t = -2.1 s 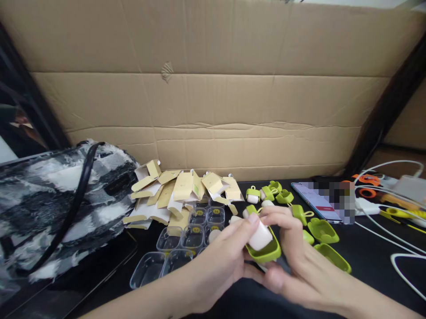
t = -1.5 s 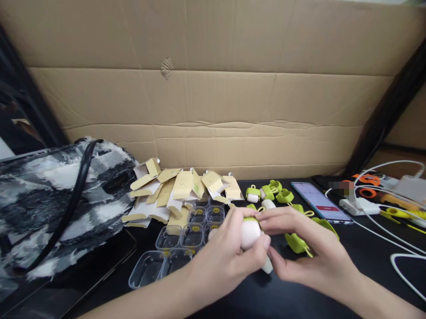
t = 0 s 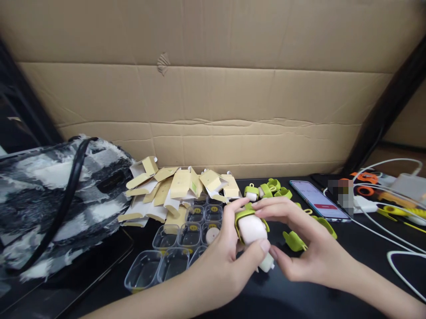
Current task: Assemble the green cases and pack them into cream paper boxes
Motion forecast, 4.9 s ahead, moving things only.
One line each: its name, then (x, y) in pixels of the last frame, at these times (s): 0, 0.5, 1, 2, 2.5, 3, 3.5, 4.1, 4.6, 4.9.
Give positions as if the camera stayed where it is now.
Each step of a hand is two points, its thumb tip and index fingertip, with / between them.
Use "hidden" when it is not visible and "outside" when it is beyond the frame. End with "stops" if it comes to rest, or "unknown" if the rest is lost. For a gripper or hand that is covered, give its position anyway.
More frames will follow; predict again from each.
green case shell with loop: (245, 214) (244, 217) (269, 220) (278, 212) stops
pale pink rounded insert: (252, 229) (246, 228) (258, 220) (270, 215) stops
green case shell with loop: (295, 241) (295, 241) (295, 241) (295, 241) (290, 239) (273, 235) (274, 222) (277, 244) (285, 263) (255, 258)
white rounded insert: (266, 262) (266, 262) (266, 262) (263, 262) (250, 218) (242, 213) (252, 220) (259, 235) (272, 250) (246, 236)
left hand: (265, 241)/(252, 202) (263, 226)/(255, 213) (249, 216)/(254, 209) (254, 266)/(269, 257) (260, 235)/(255, 209) (243, 206)/(241, 198) (260, 223)/(246, 208) (270, 244)/(250, 224) (274, 231)/(280, 250) (273, 239)/(264, 232)
right hand: (271, 243)/(257, 218) (260, 242)/(253, 220) (260, 231)/(262, 204) (306, 208)/(299, 213) (296, 247)/(294, 243) (271, 250)/(263, 229) (263, 234)/(265, 206) (260, 250)/(251, 219) (254, 282)/(272, 236) (266, 250)/(262, 245)

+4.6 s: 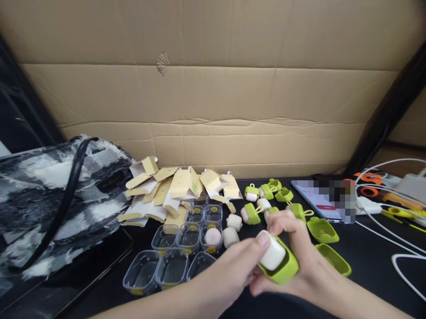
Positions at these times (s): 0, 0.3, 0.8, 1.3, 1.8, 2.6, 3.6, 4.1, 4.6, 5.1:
green case shell with loop: (284, 266) (253, 260) (255, 236) (249, 221) (297, 224) (296, 242) stops
white rounded insert: (271, 252) (245, 238) (254, 252) (249, 237) (286, 218) (281, 229) stops
green case shell with loop: (333, 260) (333, 260) (333, 260) (333, 260) (333, 260) (332, 265) (274, 235) (283, 246) (288, 265) (263, 270)
white rounded insert: (230, 237) (230, 237) (230, 237) (230, 237) (230, 237) (232, 238) (255, 225) (264, 235) (274, 251) (253, 247)
left hand: (273, 233)/(279, 252) (271, 241)/(263, 234) (273, 257)/(273, 232) (277, 248)/(247, 204) (265, 245)/(253, 200) (225, 240)/(234, 237) (261, 232)/(256, 211) (268, 247)/(265, 224) (274, 243)/(256, 218) (276, 243)/(275, 233)
right hand: (252, 285)/(271, 238) (265, 252)/(261, 246) (274, 260)/(283, 268) (272, 262)/(262, 229) (295, 233)/(281, 211) (347, 282)/(323, 252) (262, 244)/(267, 220) (268, 250)/(270, 218) (265, 261)/(272, 239) (268, 272)/(259, 248)

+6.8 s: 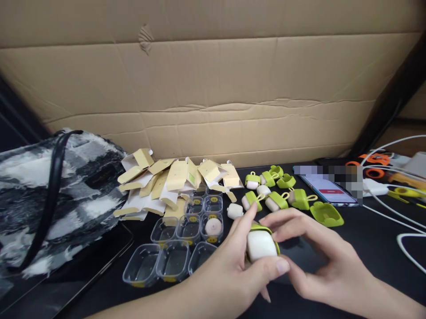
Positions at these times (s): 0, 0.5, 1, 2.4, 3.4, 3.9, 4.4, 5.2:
green case shell with loop: (261, 229) (285, 235) (262, 238) stops
white rounded insert: (261, 245) (273, 228) (251, 235) stops
green case shell with loop: (327, 214) (327, 214) (327, 214) (327, 214) (339, 207) (344, 204) (266, 215) (284, 253)
pale pink rounded insert: (213, 227) (213, 227) (213, 227) (216, 220) (213, 186) (220, 187) (245, 211) (270, 239)
left hand: (288, 263)/(250, 206) (241, 215)/(242, 210) (222, 219)/(206, 227) (215, 221)/(217, 218) (219, 185)/(225, 182) (223, 182)/(230, 182) (260, 221)/(237, 205) (279, 236)/(266, 229)
right hand: (282, 254)/(278, 245) (280, 242)/(268, 214) (266, 246)/(254, 235) (315, 194)/(311, 190) (255, 216)/(253, 207) (329, 207)/(336, 193) (256, 226)/(253, 202) (257, 248)/(270, 230)

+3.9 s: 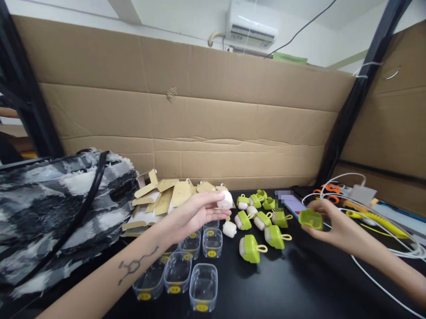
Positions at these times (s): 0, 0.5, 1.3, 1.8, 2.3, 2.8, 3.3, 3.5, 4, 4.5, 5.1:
green case shell with loop: (311, 220) (256, 225) (270, 251) (256, 247) (245, 232) (246, 237) (246, 232) (244, 225) (243, 225) (303, 207) (304, 236)
pale pink rounded insert: (224, 200) (243, 216) (260, 236) (250, 235) (242, 238) (247, 248) (247, 242) (248, 235) (246, 234) (293, 204) (296, 233)
left hand: (226, 197)/(230, 198) (252, 225)/(235, 216) (265, 233)/(257, 238) (256, 221)/(258, 241) (261, 251)/(253, 238) (260, 271)/(253, 242) (262, 257)/(252, 239) (271, 251)/(254, 229) (265, 240)/(251, 228) (237, 223)/(239, 221) (238, 235)/(236, 227)
right hand: (301, 222)/(305, 211) (249, 236)/(246, 215) (251, 253)/(259, 235) (255, 251)/(255, 237) (261, 255)/(258, 254) (264, 258)/(262, 265) (262, 253)/(260, 252) (263, 246)/(257, 237) (260, 261)/(253, 233) (293, 218)/(290, 196) (299, 235)/(298, 226)

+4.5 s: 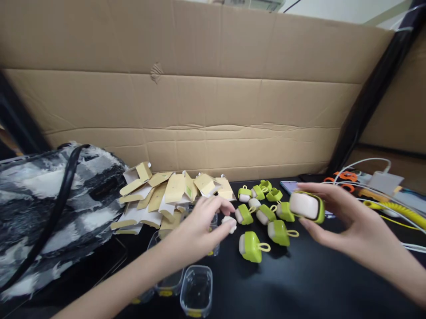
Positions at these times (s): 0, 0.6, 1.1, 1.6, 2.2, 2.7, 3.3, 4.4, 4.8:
green case shell with loop: (317, 209) (317, 236) (308, 233) stops
pale pink rounded insert: (304, 206) (303, 234) (299, 236) stops
green case shell with loop: (265, 186) (265, 186) (266, 185) (270, 162) (253, 214) (263, 213) (267, 221) (258, 256) (246, 222)
white rounded insert: (230, 225) (232, 223) (233, 220) (242, 209) (238, 198) (247, 208) (251, 214) (255, 247) (246, 234)
left hand: (234, 223)/(236, 221) (237, 233)/(235, 224) (238, 234)/(240, 213) (251, 226)/(242, 195) (247, 202)/(235, 190) (256, 218)/(241, 205) (258, 226)/(246, 212) (268, 220)/(266, 237) (266, 240)/(256, 229)
right hand: (301, 217)/(298, 190) (306, 232)/(305, 221) (261, 175)/(259, 173) (272, 164)/(268, 165) (258, 225)/(251, 202) (261, 225)/(257, 199) (261, 234)/(261, 209) (260, 286)/(263, 240) (262, 244)/(260, 237)

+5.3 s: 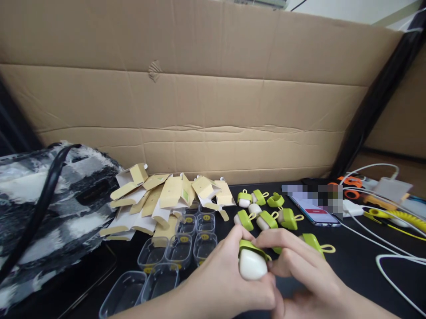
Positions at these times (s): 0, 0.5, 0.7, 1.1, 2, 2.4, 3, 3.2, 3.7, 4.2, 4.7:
green case shell with loop: (253, 247) (256, 248) (256, 252) (246, 231) (246, 233) (239, 232) (259, 211) (234, 223) (228, 228) stops
white rounded insert: (252, 264) (256, 268) (257, 270) (253, 246) (253, 244) (251, 233) (249, 210) (225, 223) hidden hidden hidden
green case shell with loop: (276, 200) (276, 200) (276, 200) (276, 200) (276, 200) (276, 200) hidden hidden hidden (277, 195) (288, 172)
left hand: (273, 296)/(260, 257) (279, 309)/(262, 260) (281, 317)/(262, 262) (280, 266)/(261, 236) (276, 253)/(255, 233) (261, 232)/(253, 229) (222, 180)/(214, 176) (223, 184)/(216, 177) (228, 194)/(224, 189) (275, 205)/(273, 201) (265, 214)/(262, 208)
right hand: (274, 275)/(280, 288) (274, 279)/(277, 293) (271, 286)/(278, 303) (269, 249)/(268, 245) (267, 249)/(270, 247) (256, 267)/(259, 231) (262, 220)/(254, 205) (236, 233)/(230, 215) (252, 197)/(251, 193) (275, 189)/(273, 186) (288, 170)/(288, 164)

